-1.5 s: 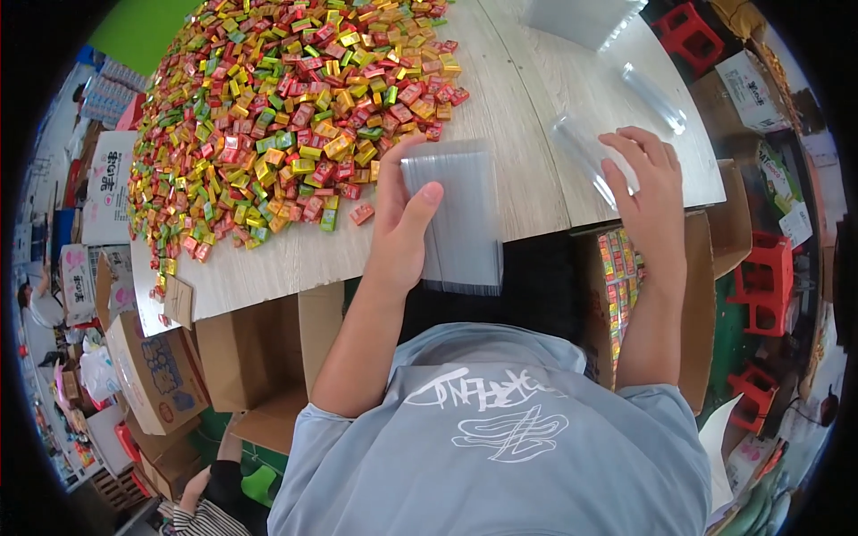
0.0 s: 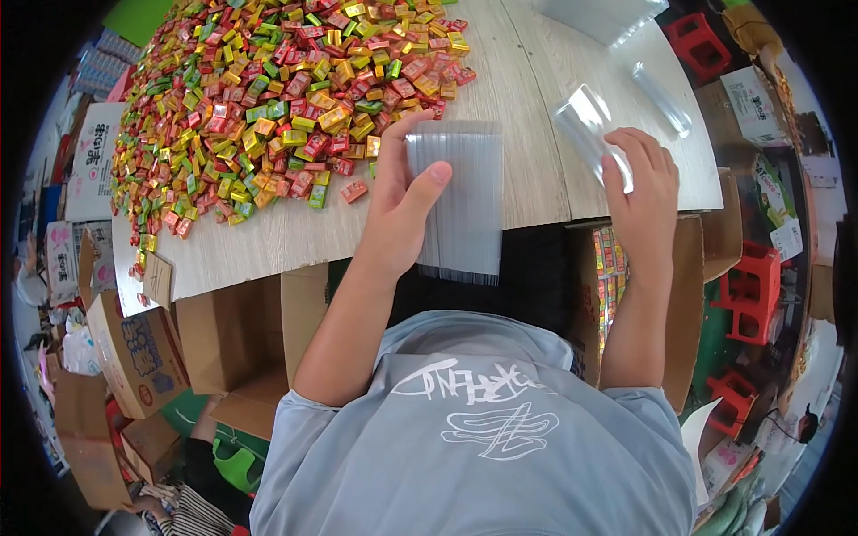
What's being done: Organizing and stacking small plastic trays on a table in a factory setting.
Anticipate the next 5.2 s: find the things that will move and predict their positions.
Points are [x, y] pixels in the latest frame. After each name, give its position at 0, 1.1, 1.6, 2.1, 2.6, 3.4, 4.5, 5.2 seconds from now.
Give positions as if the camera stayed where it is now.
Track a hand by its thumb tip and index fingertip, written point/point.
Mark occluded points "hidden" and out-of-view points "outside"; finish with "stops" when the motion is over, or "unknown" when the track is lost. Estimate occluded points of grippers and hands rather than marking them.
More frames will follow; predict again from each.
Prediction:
clear plastic tray: [593, 141] [586, 138] [586, 138] [586, 138] [586, 138] [586, 138] [603, 117] [662, 117]
clear plastic tray: hidden hidden [530, 221] [588, 142] hidden hidden hidden hidden
right hand: [613, 160]/[611, 142] [507, 226]/[511, 189] [546, 204]/[534, 190] [596, 161]/[600, 142] [565, 182]/[569, 153] [523, 209]/[510, 196] [610, 155]/[604, 120] [491, 217]/[488, 193]

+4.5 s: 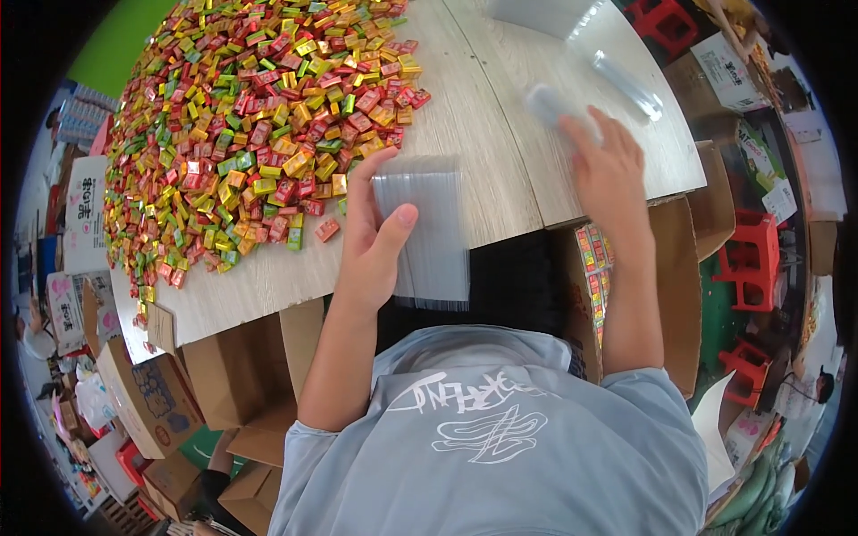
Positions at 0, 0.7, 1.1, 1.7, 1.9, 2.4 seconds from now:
clear plastic tray: [563, 117] [622, 107] stops
right hand: [579, 152]/[568, 118] [458, 238]/[455, 214] [517, 190]/[506, 180] [454, 246]/[457, 209] [456, 248]/[457, 214] [467, 244]/[461, 216]

